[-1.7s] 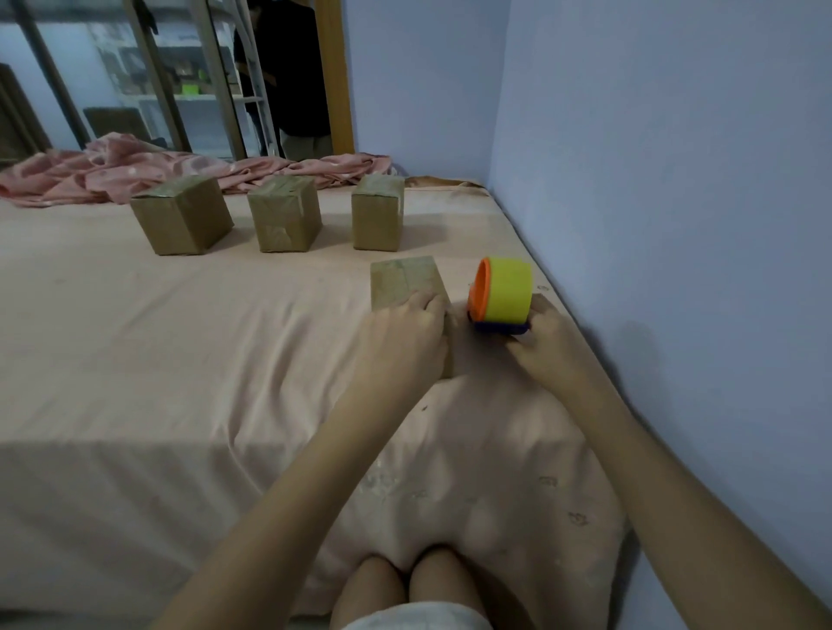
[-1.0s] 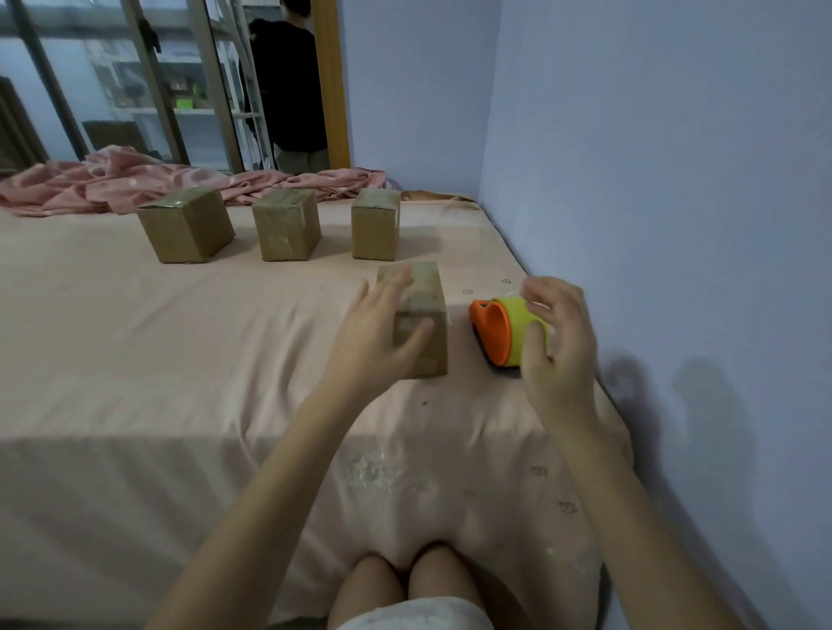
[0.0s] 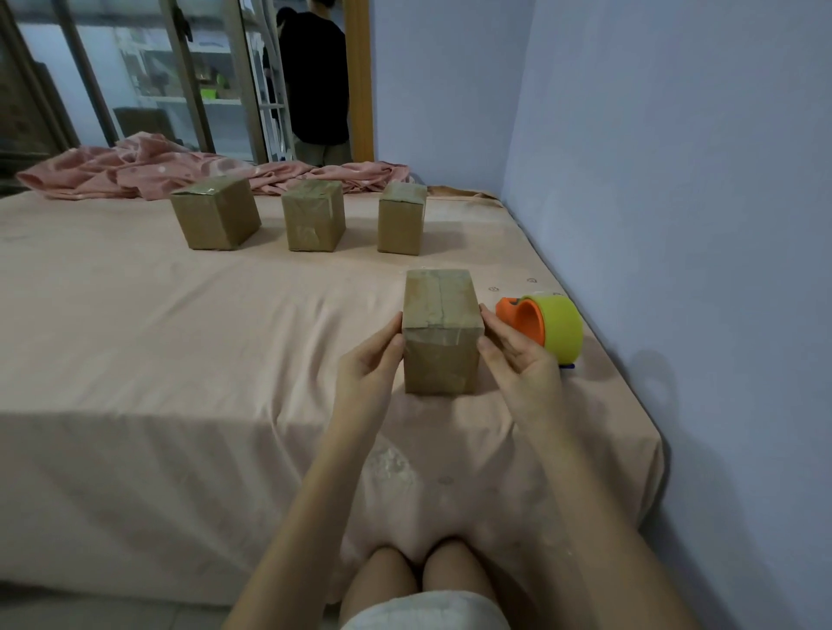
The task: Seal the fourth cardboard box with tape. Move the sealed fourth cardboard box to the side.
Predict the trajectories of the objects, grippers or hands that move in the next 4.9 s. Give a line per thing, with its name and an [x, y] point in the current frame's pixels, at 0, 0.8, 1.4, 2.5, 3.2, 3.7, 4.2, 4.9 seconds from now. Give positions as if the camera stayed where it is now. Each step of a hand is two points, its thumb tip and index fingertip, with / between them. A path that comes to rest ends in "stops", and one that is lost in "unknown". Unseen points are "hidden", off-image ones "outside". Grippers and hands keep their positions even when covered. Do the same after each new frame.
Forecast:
small cardboard box: [441, 331] [438, 334] [437, 332] [438, 333] [436, 331] [430, 318] [467, 243] [483, 220]
left hand: [400, 336]/[401, 309] [410, 343]/[401, 325] [428, 317]/[408, 315] [411, 336]/[407, 320] [414, 342]/[401, 312] [484, 345]/[379, 313] [507, 259]/[438, 232] [513, 228]/[465, 211]
right hand: [477, 341]/[480, 307] [470, 341]/[479, 313] [466, 330]/[470, 303] [472, 331]/[467, 316] [482, 331]/[471, 312] [490, 334]/[473, 316] [541, 229]/[552, 244] [520, 242]/[526, 258]

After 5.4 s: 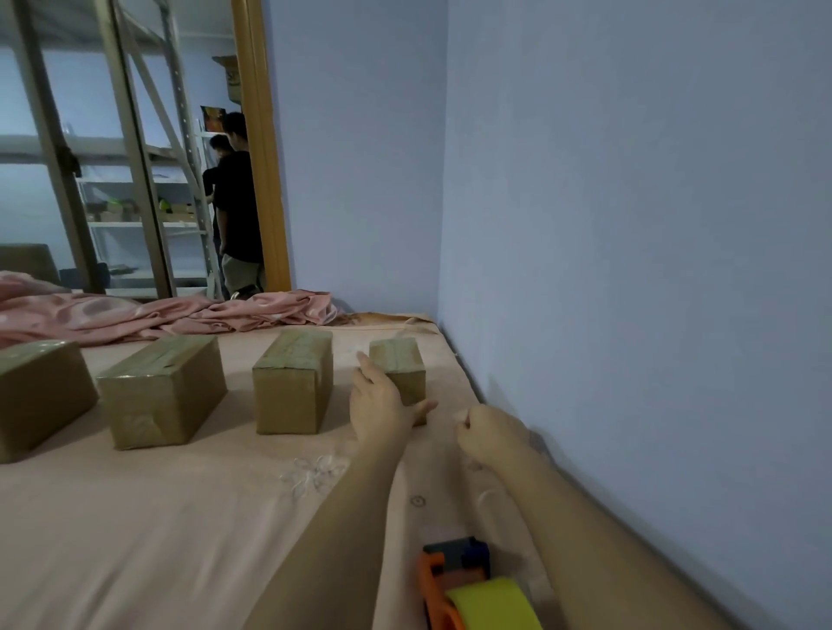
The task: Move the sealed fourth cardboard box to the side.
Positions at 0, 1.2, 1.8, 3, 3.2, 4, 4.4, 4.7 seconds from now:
orange tape dispenser with yellow tape: [477, 594] [477, 594] [462, 616] [238, 467] [156, 548] outside outside outside
left hand: [436, 397]/[354, 351] outside outside [86, 510]/[61, 530] outside unknown
right hand: [462, 418]/[464, 433] [548, 609]/[567, 622] [403, 619]/outside [167, 400]/[220, 458] [70, 483]/[131, 548] unknown

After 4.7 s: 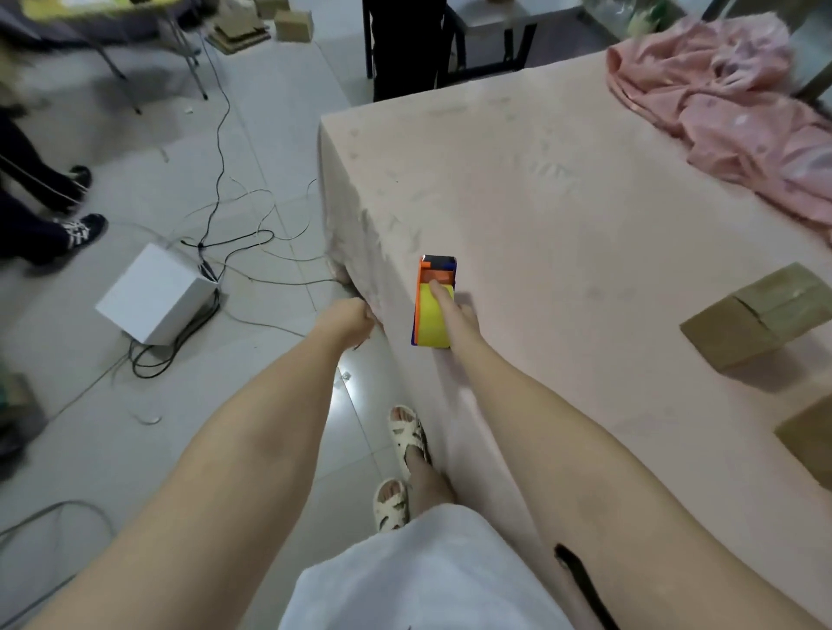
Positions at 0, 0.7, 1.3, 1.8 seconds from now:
orange tape dispenser with yellow tape: [434, 301] [463, 190] [513, 174] [612, 224]
left hand: [361, 314]/[358, 324] [408, 200]/[408, 207] [479, 167]/[472, 179] [550, 191]/[540, 199]
right hand: [428, 284]/[430, 304] [462, 175]/[464, 190] [515, 158]/[513, 169] [618, 198]/[609, 220]

